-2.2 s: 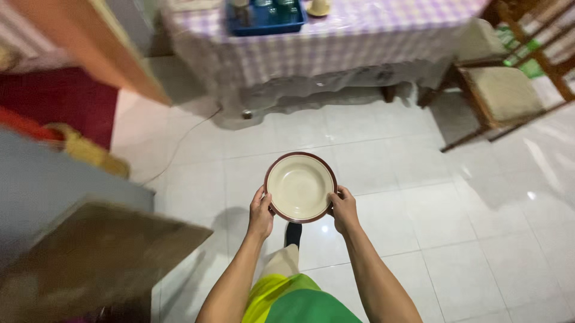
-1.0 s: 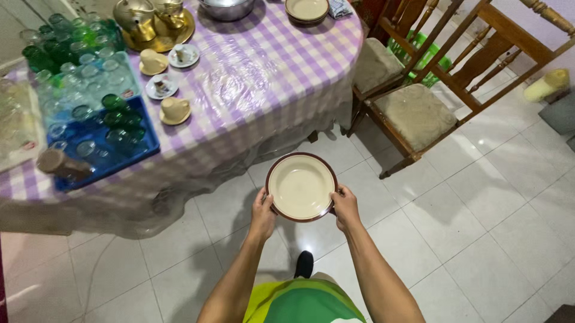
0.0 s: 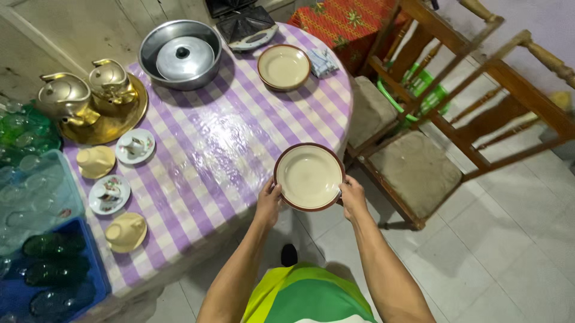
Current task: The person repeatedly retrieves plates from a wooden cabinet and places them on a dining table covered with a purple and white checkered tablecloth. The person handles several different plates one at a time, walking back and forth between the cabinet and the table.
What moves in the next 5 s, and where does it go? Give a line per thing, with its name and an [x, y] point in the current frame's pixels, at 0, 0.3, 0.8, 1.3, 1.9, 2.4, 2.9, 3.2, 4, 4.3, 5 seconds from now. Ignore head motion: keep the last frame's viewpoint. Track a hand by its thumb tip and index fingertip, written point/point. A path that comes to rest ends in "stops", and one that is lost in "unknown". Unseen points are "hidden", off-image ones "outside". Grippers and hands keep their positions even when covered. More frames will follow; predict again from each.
cream plate with brown rim: [309, 177] [306, 137] [293, 91] [281, 83] [280, 80] [274, 74] [277, 64] [277, 64] hidden hidden hidden
left hand: [279, 185]/[279, 175] [279, 146]/[277, 136] [273, 100]/[268, 92] [265, 95]/[255, 91] [265, 95]/[252, 89] [263, 104]/[249, 103] [234, 183]/[229, 183] [238, 272]/[234, 270] outside outside outside
right hand: [340, 184]/[340, 175] [335, 140]/[333, 132] [319, 87]/[316, 81] [305, 76]/[302, 71] [304, 73]/[304, 64] [296, 70]/[297, 58] [252, 140]/[243, 137] [242, 213]/[233, 214] outside outside outside

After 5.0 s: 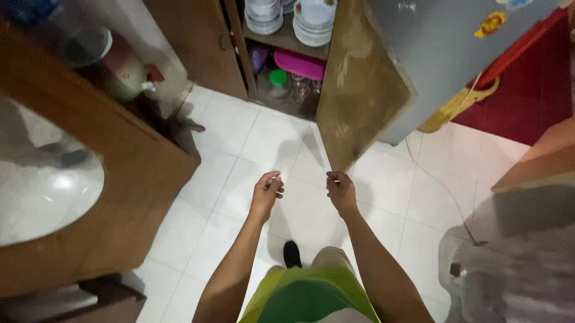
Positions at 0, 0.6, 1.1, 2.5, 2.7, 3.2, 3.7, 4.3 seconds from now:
white floral plate: [315, 11] [315, 11] [315, 11] [290, 64] [290, 56] [331, 86] [398, 189] outside
left hand: [279, 179]/[280, 174] [274, 106]/[275, 102] [279, 66]/[278, 66] [269, 76]/[263, 69] [272, 76]/[265, 68] [307, 86]/[309, 80] [374, 172]/[380, 168] [441, 311]/[451, 311]
right hand: [329, 179]/[327, 175] [318, 98]/[316, 99] [318, 58]/[316, 59] [307, 66]/[306, 62] [311, 70]/[316, 65] [344, 114]/[351, 115] [390, 223]/[404, 227] outside

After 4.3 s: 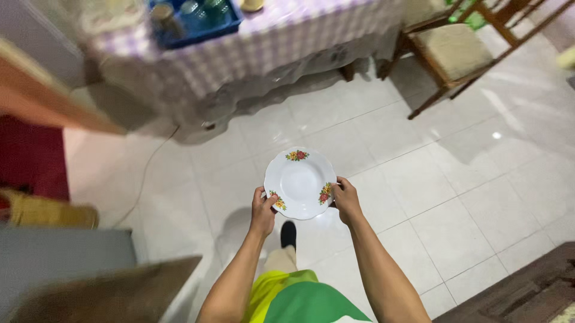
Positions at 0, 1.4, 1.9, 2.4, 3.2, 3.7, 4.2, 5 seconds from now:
white floral plate: [300, 183] [413, 3] outside outside outside outside outside outside
left hand: [276, 197]/[271, 188] [373, 35]/[371, 34] outside outside outside outside outside outside
right hand: [333, 183]/[329, 179] [425, 37]/[421, 37] outside outside outside outside outside outside

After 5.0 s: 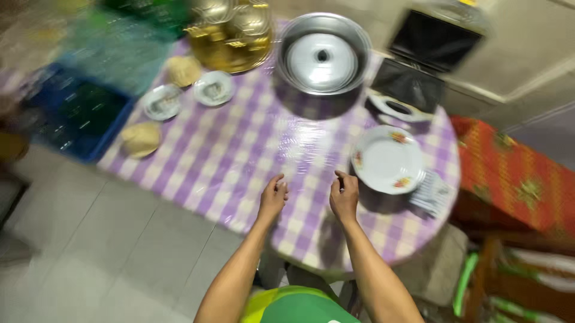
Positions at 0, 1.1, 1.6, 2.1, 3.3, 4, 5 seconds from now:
left hand: [285, 184]/[284, 176] outside outside outside outside outside outside
right hand: [337, 179]/[336, 171] outside/[55, 321] outside outside outside outside outside

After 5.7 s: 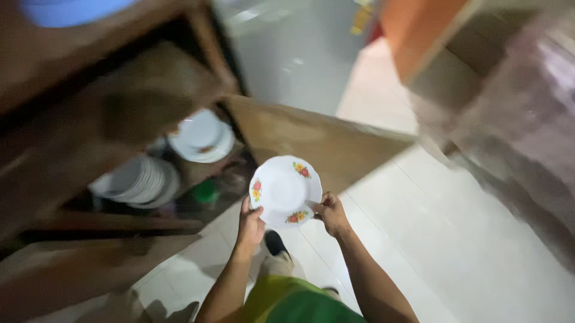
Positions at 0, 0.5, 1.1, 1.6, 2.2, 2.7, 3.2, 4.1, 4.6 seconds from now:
white floral plate: [286, 190] [427, 245] outside outside outside outside outside outside outside
left hand: [262, 208]/[256, 191] [392, 240]/[397, 221] [541, 308]/[551, 293] outside outside outside outside outside outside
right hand: [313, 204]/[320, 201] [446, 279]/[452, 271] outside outside outside outside outside outside outside

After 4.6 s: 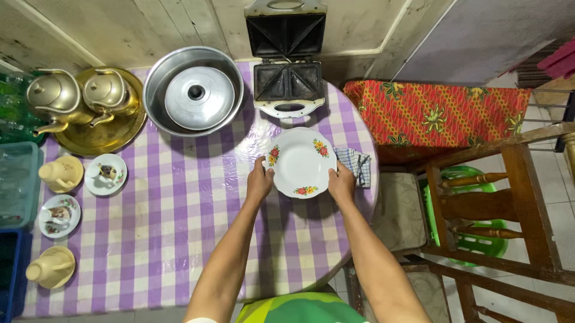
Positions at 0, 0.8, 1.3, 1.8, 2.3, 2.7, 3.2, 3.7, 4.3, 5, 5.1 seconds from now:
white floral plate: [301, 162] [292, 159] [288, 169] hidden hidden hidden hidden hidden hidden hidden hidden
left hand: [271, 169]/[263, 157] [258, 185]/[250, 175] [191, 277]/[190, 268] outside outside outside outside outside outside outside outside
right hand: [331, 169]/[332, 160] [311, 178]/[316, 165] [215, 255]/[209, 249] outside outside outside outside outside outside outside outside

